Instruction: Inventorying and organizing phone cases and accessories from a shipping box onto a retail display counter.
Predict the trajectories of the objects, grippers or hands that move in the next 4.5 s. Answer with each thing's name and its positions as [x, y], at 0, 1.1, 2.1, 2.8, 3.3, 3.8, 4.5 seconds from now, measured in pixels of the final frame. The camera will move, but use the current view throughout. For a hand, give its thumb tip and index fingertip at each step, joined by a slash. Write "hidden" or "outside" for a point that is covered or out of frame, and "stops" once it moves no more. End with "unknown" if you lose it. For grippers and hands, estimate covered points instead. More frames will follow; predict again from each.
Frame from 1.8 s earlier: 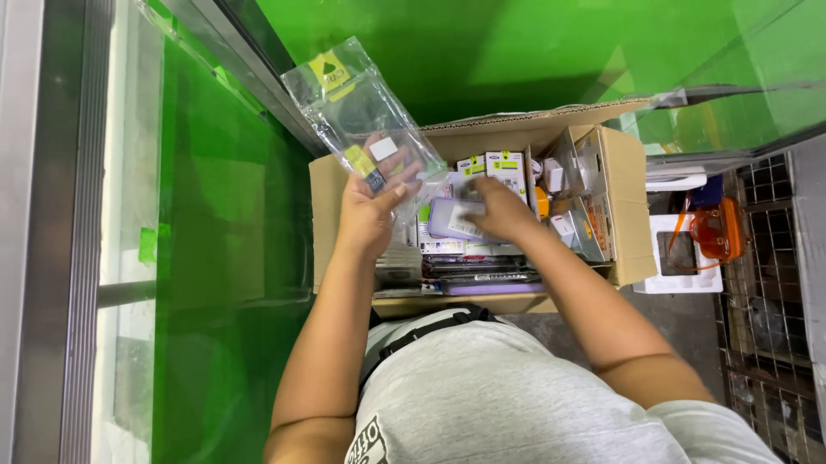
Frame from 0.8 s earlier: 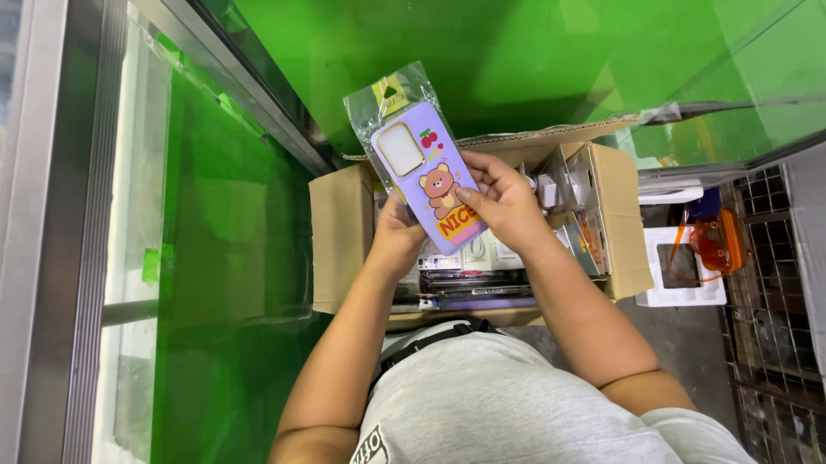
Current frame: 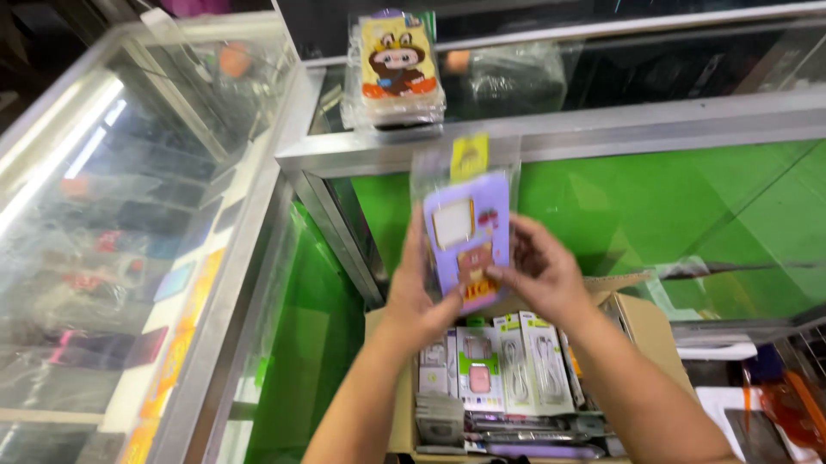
clear plastic sleeve with pink hang tag: hidden hidden [510, 375] [472, 236] [453, 256] [458, 286] [384, 265]
black phone case with gold leaf and white lining: hidden hidden [522, 381] [479, 247] [471, 267] [474, 296] [508, 331]
right hand: [493, 271]/[500, 216] [513, 196]/[504, 198] [547, 381]/[542, 373] [536, 310]/[548, 294] [530, 314]/[530, 296] [532, 328]/[532, 320] [543, 338]/[541, 319]

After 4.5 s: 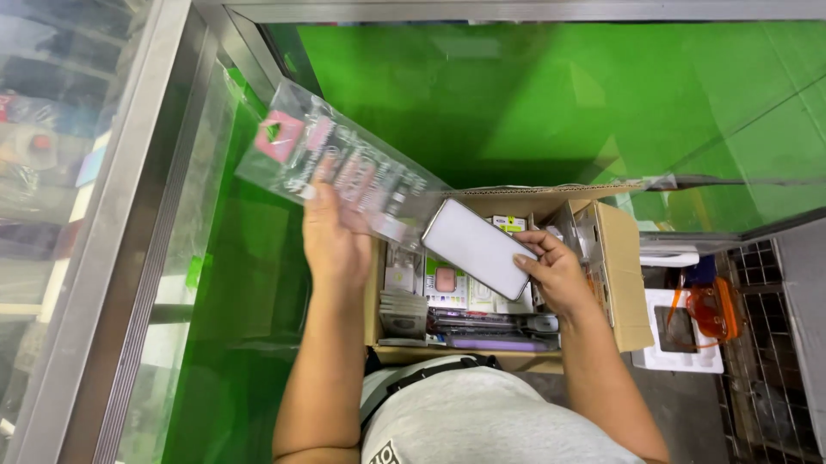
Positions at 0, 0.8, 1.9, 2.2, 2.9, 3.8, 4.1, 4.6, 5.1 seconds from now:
clear plastic sleeve with pink hang tag: [343, 168] [427, 203] [401, 167] [384, 161] [377, 171] [437, 140] outside outside hidden
black phone case with gold leaf and white lining: [480, 249] [474, 285] [474, 285] [460, 277] [471, 260] [449, 191] outside outside hidden
left hand: [324, 185]/[337, 156] [415, 222]/[427, 185] [428, 234]/[412, 186] [413, 230]/[391, 182] [404, 227]/[382, 184] [440, 240]/[401, 167] [403, 7]/outside outside unknown
right hand: [515, 258]/[516, 238] [489, 258]/[483, 242] [484, 236]/[475, 230] [466, 319]/[469, 285] [497, 267]/[481, 244] [472, 215]/[478, 167] outside outside [472, 75]/[467, 68]

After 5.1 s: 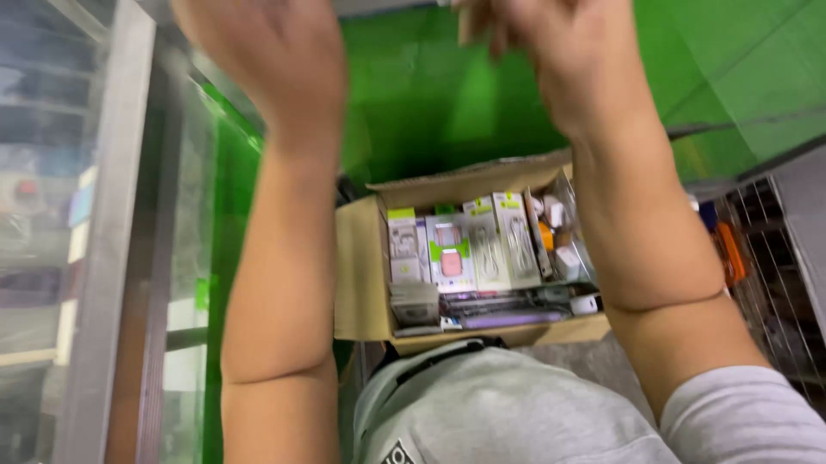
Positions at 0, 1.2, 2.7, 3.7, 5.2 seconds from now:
translucent phone case with purple rim: [510, 318] [510, 318] [465, 149] [468, 170] [532, 190]
clear plastic sleeve with blue and white header: hidden hidden [478, 132] [466, 161] [481, 261]
right hand: [443, 70]/[437, 63] [501, 314]/[495, 303] [510, 217]/[512, 197] [521, 211]/[528, 193] [574, 223]/[594, 211]

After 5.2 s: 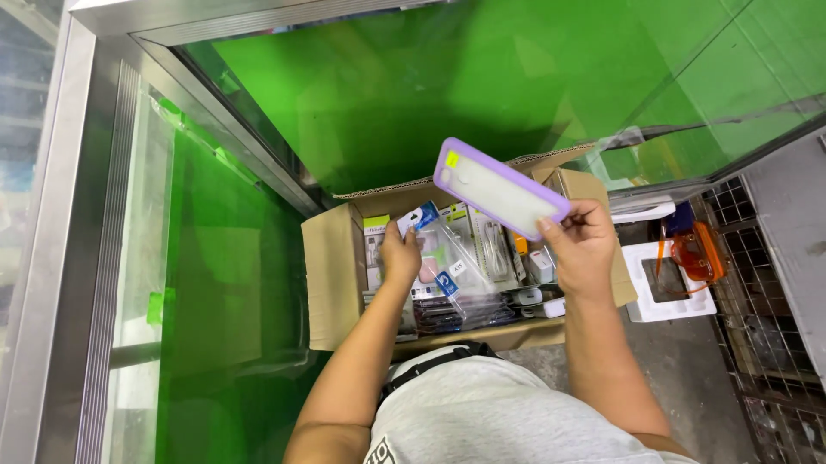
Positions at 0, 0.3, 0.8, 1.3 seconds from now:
translucent phone case with purple rim: [501, 189] [456, 199] [450, 207] [518, 194]
clear plastic sleeve with blue and white header: [448, 262] [451, 276] [451, 276] [432, 251]
left hand: [413, 226]/[405, 220] [418, 207]/[425, 196] [446, 224]/[441, 194] [446, 279]/[441, 256]
right hand: [544, 222]/[563, 209] [493, 238]/[499, 232] [475, 238]/[485, 204] [534, 221]/[545, 200]

